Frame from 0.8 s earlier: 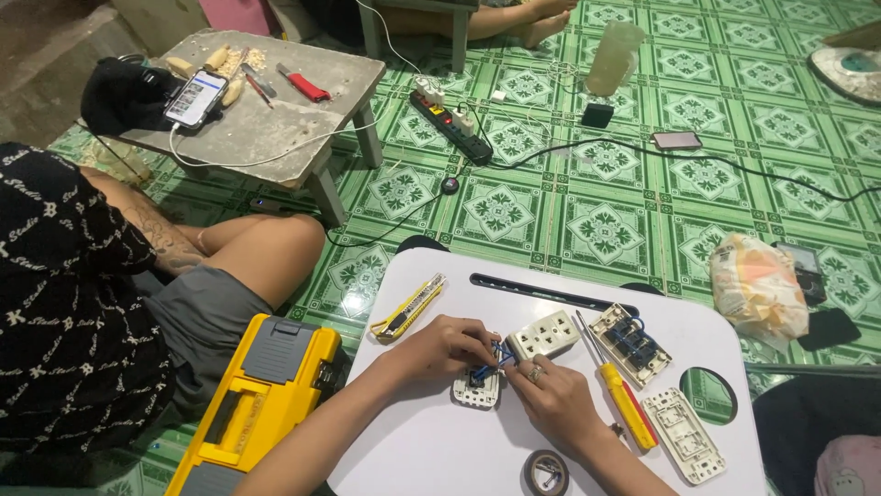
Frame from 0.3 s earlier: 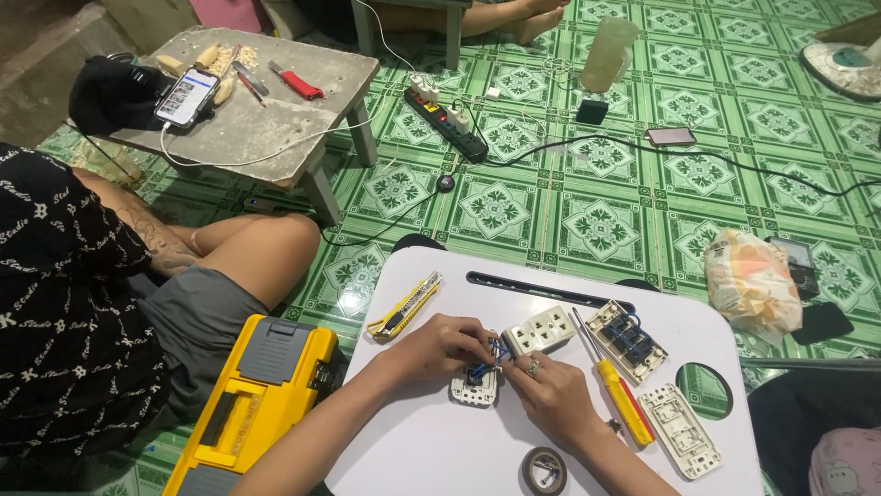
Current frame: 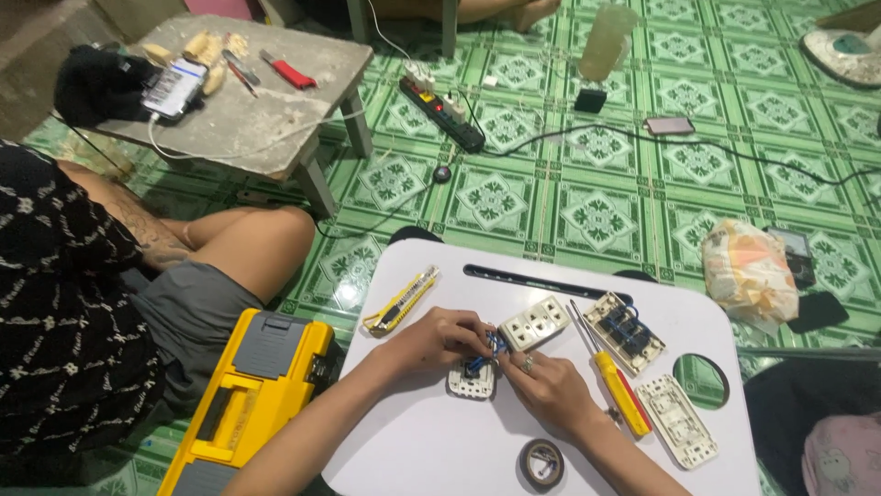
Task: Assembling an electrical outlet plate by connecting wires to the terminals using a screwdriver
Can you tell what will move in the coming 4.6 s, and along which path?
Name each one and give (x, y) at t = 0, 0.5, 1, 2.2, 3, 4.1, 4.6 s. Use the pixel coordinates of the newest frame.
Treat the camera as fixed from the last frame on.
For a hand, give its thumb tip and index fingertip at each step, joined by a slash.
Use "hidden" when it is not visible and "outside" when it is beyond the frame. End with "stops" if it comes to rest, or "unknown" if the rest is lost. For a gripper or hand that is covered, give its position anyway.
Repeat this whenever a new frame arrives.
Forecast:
green-handled screwdriver: hidden hidden (546, 377) (698, 358) (674, 358) (661, 373) (665, 375)
left hand: (479, 357)/(490, 355) (486, 354)/(494, 354) (489, 341)/(494, 346) (612, 329)/(627, 322) (621, 343)/(625, 346) (602, 333)/(603, 345) (602, 334)/(614, 348)
right hand: (508, 369)/(500, 358) (506, 364)/(503, 365) (550, 377)/(547, 375) (680, 367)/(695, 330) (657, 365)/(676, 330) (653, 354)/(643, 367) (659, 353)/(644, 367)

